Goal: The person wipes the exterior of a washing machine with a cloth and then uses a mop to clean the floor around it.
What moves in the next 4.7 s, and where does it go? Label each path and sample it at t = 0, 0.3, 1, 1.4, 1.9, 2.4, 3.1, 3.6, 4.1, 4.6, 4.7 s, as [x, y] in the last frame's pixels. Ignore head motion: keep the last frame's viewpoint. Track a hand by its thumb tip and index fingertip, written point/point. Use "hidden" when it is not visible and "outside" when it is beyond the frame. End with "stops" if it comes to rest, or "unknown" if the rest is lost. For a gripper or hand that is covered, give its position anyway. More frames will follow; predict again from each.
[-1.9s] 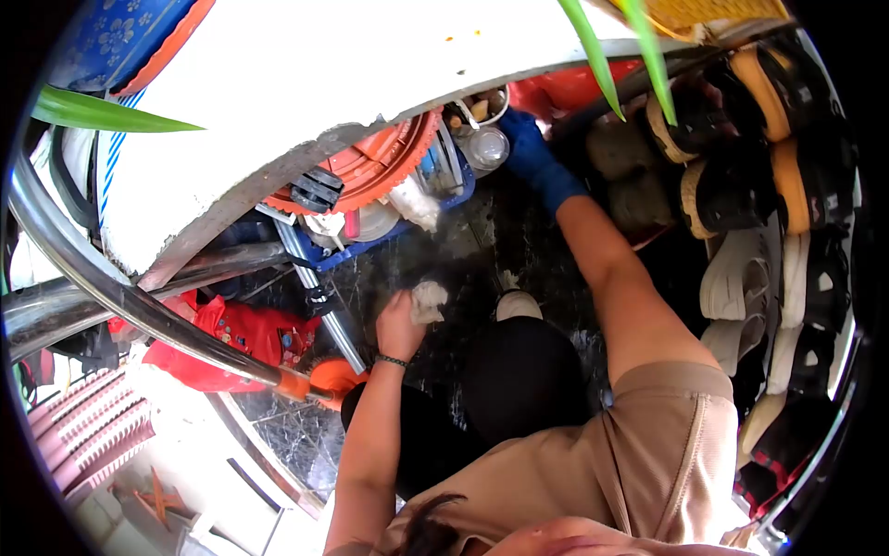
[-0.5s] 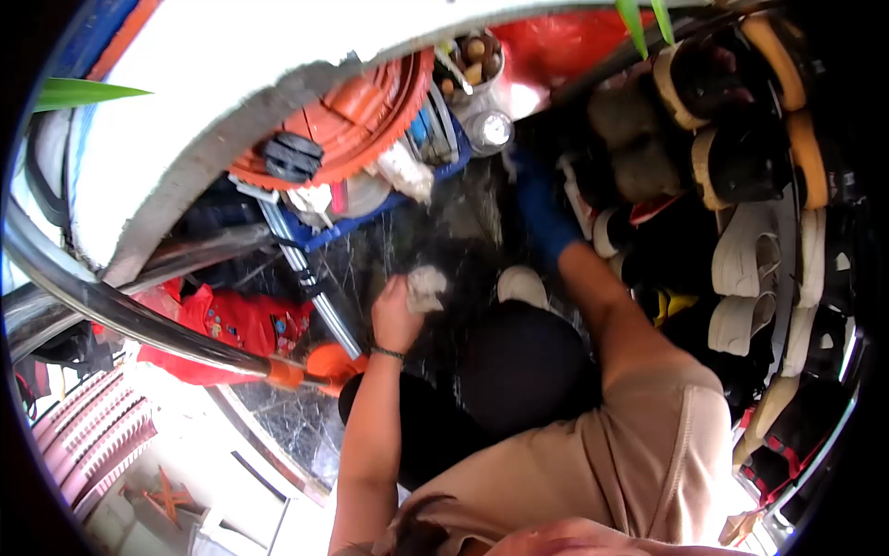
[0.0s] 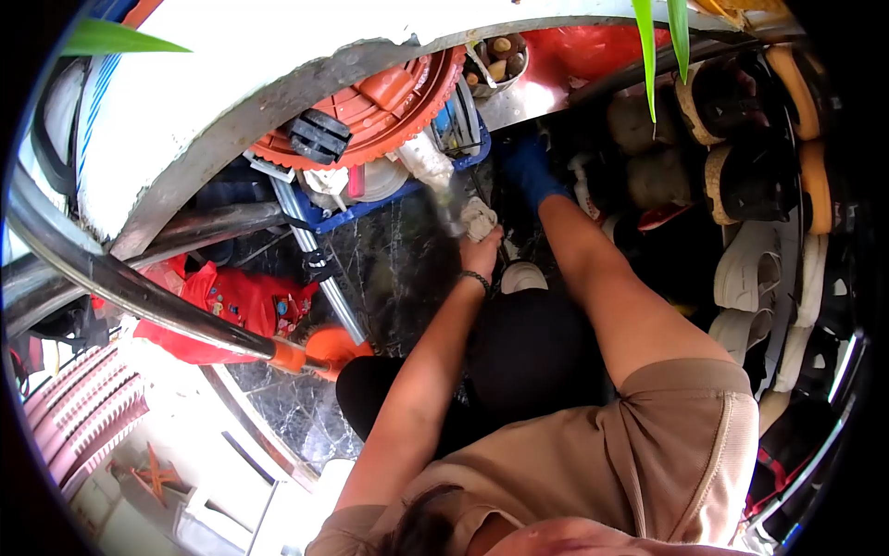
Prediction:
crumpled off-white cloth: [478, 218] [473, 221] [464, 265] [451, 266] [448, 262] [467, 258] [473, 229] [488, 252] [526, 133] [525, 41] [522, 42]
small soiled grey wipe: hidden hidden hidden hidden hidden [507, 153] hidden hidden [578, 216] [567, 233] [569, 232]
clear glass cup: [447, 203] [457, 198] [462, 237] [460, 238] [457, 241] [490, 252] [504, 222] [515, 252] [572, 166] [562, 49] [562, 49]
left hand: [501, 225]/[494, 216] [462, 232]/[454, 217] [465, 271]/[464, 253] [460, 282]/[463, 260] [458, 277]/[458, 257] [479, 284]/[486, 263] [493, 256]/[498, 236] [505, 281]/[513, 261] [560, 162]/[566, 148] [559, 37]/[564, 46] [559, 39]/[558, 49]
right hand: [500, 142]/[519, 122] [492, 208]/[480, 190] [480, 138]/[474, 128] [527, 44]/[523, 43] [511, 70]/[506, 55] [498, 148]/[497, 142] [512, 40]/[516, 34] [541, 43]/[545, 28] [562, 215]/[553, 207] [561, 237]/[554, 228] [563, 233]/[556, 223]

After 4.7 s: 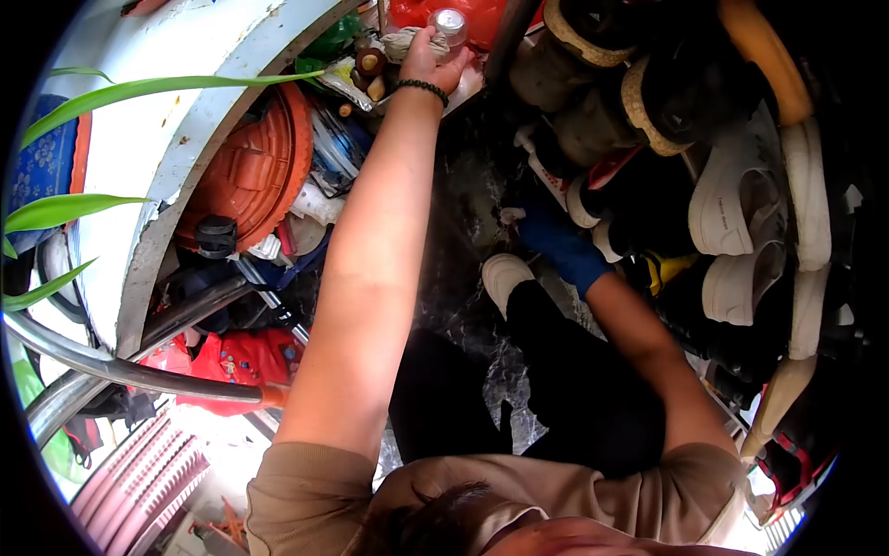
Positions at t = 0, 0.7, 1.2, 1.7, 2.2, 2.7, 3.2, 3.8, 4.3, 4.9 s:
crumpled off-white cloth: [400, 46] [394, 200] [381, 304] [388, 333] [417, 311] [406, 316] [406, 308] [402, 306] stops
small soiled grey wipe: [511, 218] hidden hidden hidden [474, 252] [468, 252] [468, 252] [468, 252] [468, 252] [485, 155]
clear glass cup: [446, 32] [432, 45] [432, 45] [432, 45] [432, 45] [432, 45] [432, 45] hidden hidden hidden
white spray bottle: [542, 164] [542, 164] [542, 164] [542, 164] [542, 164] [505, 144] [453, 120] [422, 88] [429, 96] [429, 96]
left hand: [429, 27]/[444, 33] [420, 213]/[434, 194] [406, 319]/[403, 284] [410, 350]/[408, 313] [438, 330]/[441, 312] [428, 332]/[431, 319] [427, 323]/[431, 309] [423, 321]/[425, 307] stops
right hand: [517, 218]/[507, 210] [459, 120]/[462, 116] [488, 122]/[487, 107] [497, 169]/[502, 159] [479, 225]/[481, 207] [470, 163]/[474, 152] [463, 104]/[467, 77] [410, 76]/[430, 30] [462, 121]/[474, 90] [493, 150]/[485, 160]

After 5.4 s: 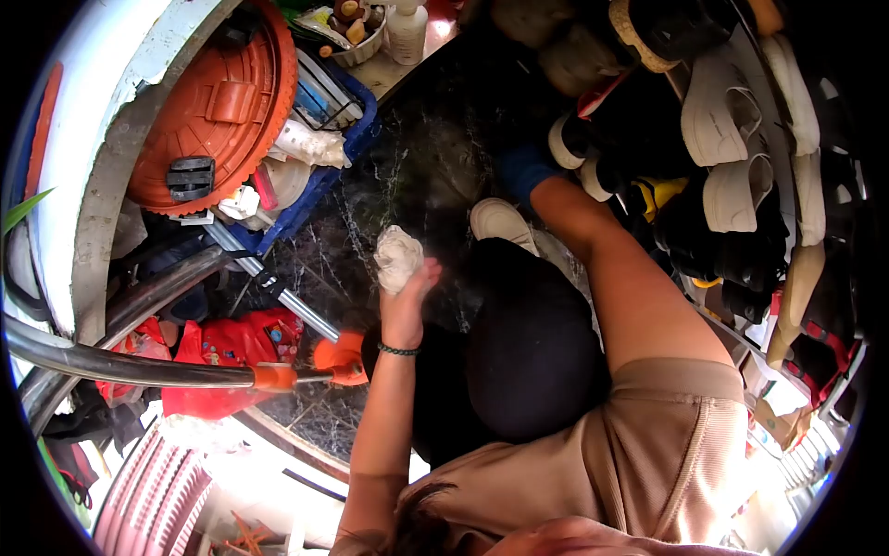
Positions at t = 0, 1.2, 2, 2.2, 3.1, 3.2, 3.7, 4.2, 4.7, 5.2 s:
crumpled off-white cloth: [397, 259] [386, 274] [372, 275] [373, 271] [360, 366] [348, 399] [356, 411] [369, 440] [382, 415] [365, 420]
small soiled grey wipe: hidden [460, 112] hidden hidden [497, 221] [480, 196] [438, 291] hidden hidden hidden
left hand: [424, 268]/[421, 254] [409, 282]/[408, 273] [396, 280]/[392, 274] [397, 280]/[391, 270] [398, 379]/[381, 357] [385, 407]/[363, 385] [389, 411]/[359, 385] [403, 432]/[371, 406] [413, 416]/[380, 387] [398, 412]/[370, 391]
right hand: [502, 159]/[505, 152] [457, 114]/[448, 117] [419, 102]/[418, 93] [369, 198]/[363, 196] [491, 199]/[491, 206] [473, 174]/[472, 179] [438, 302]/[435, 305] [490, 183]/[486, 175] [470, 273]/[462, 275] [396, 293]/[395, 299]

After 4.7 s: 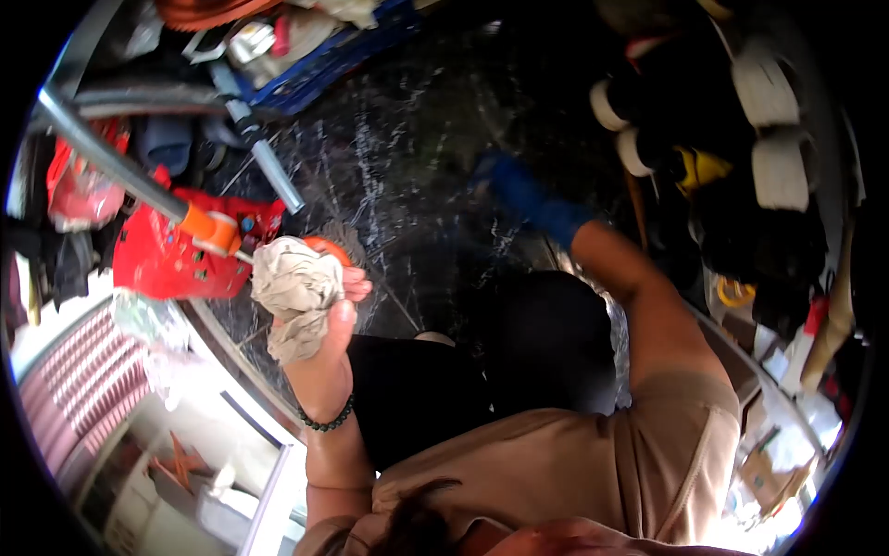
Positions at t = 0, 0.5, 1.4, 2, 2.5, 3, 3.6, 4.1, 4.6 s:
crumpled off-white cloth: [296, 289] [274, 292] [167, 453] [207, 395] [249, 483] [198, 480] [223, 461] [192, 481] [203, 330]
small soiled grey wipe: hidden hidden [444, 52] [120, 316] hidden hidden hidden hidden hidden
translucent white plastic bag: [169, 378] [169, 378] [169, 378] [175, 401] [217, 435] [180, 446] [189, 429] stops
left hand: [337, 302]/[307, 253] [319, 292]/[295, 258] [168, 432]/[163, 425] [202, 402]/[197, 403] [251, 480]/[232, 478] [205, 477]/[196, 477] [211, 450]/[208, 449] [192, 515]/[179, 488] [168, 332]/[178, 319]
right hand: [468, 200]/[458, 202] [380, 207]/[378, 215] [444, 59]/[437, 59] [120, 328]/[131, 314] [213, 435]/[213, 428] [188, 439]/[185, 430] [134, 407]/[126, 396] [363, 33]/[379, 78] [261, 169]/[256, 164]

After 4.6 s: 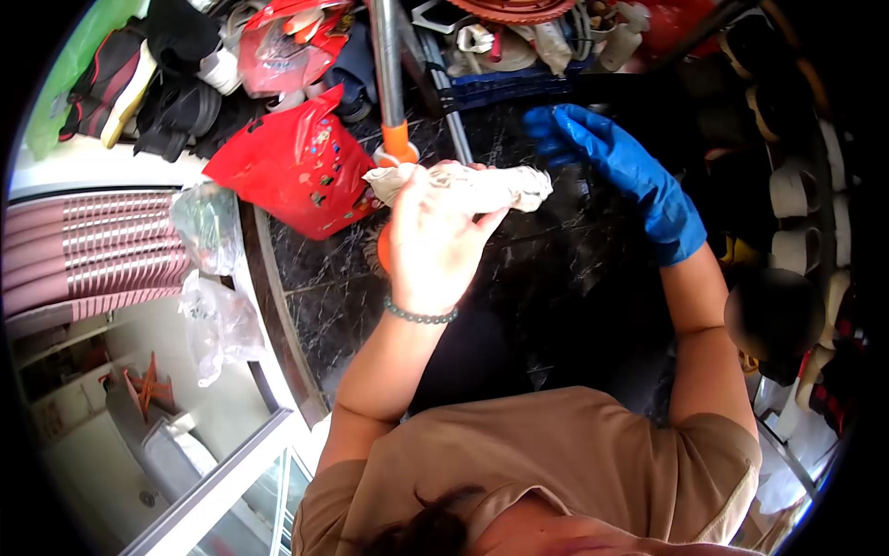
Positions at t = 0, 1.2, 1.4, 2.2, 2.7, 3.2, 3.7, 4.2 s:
crumpled off-white cloth: [465, 188] [533, 166] [627, 146] [647, 50] [647, 49] [647, 49] [647, 49] [612, 71]
white spray bottle: [621, 39] [621, 39] [621, 39] [621, 39] [621, 39] [621, 39] [624, 42] [645, 31]
left hand: [408, 175]/[451, 166] [485, 192]/[494, 168] [468, 221]/[444, 161] [479, 171]/[480, 158] [494, 162]/[496, 158] [632, 105]/[638, 84] [646, 18]/[643, 13] [671, 15]/[670, 6]
right hand: [552, 124]/[524, 120] [547, 166]/[530, 154] [635, 116]/[627, 125] [625, 37]/[626, 35] [624, 34]/[626, 29] [623, 44]/[624, 36] [628, 61]/[628, 51] [615, 63]/[613, 54]

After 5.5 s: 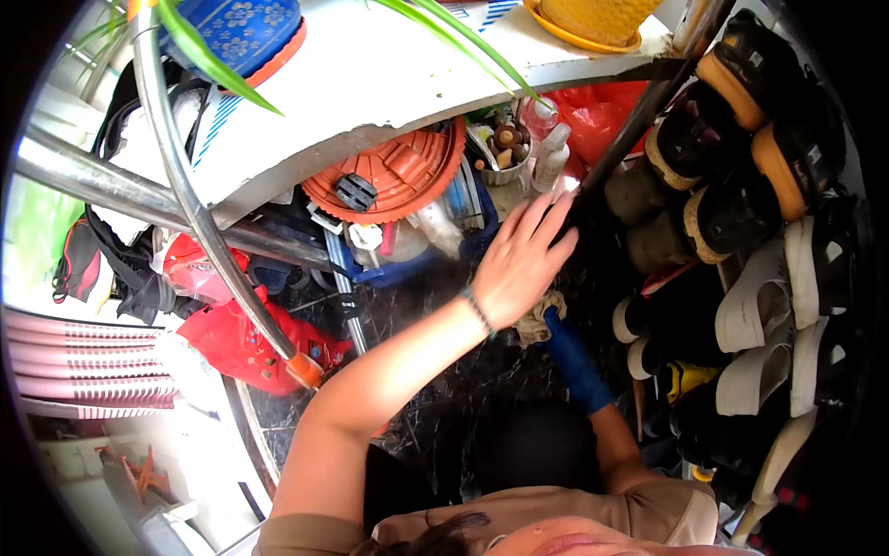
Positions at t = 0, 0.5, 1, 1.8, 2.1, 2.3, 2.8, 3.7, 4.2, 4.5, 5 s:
crumpled off-white cloth: [538, 317] [531, 241] [406, 132] [414, 415] outside hidden hidden hidden hidden hidden hidden
left hand: [550, 259]/[569, 232] [422, 438]/[426, 422] [394, 434]/[395, 418] [422, 474]/[433, 462] [357, 540]/[359, 524] outside outside outside/[316, 552] outside unknown
right hand: [551, 316]/[538, 313] [540, 239]/[561, 195] [404, 131]/[402, 108] [398, 359]/[396, 362] outside unknown

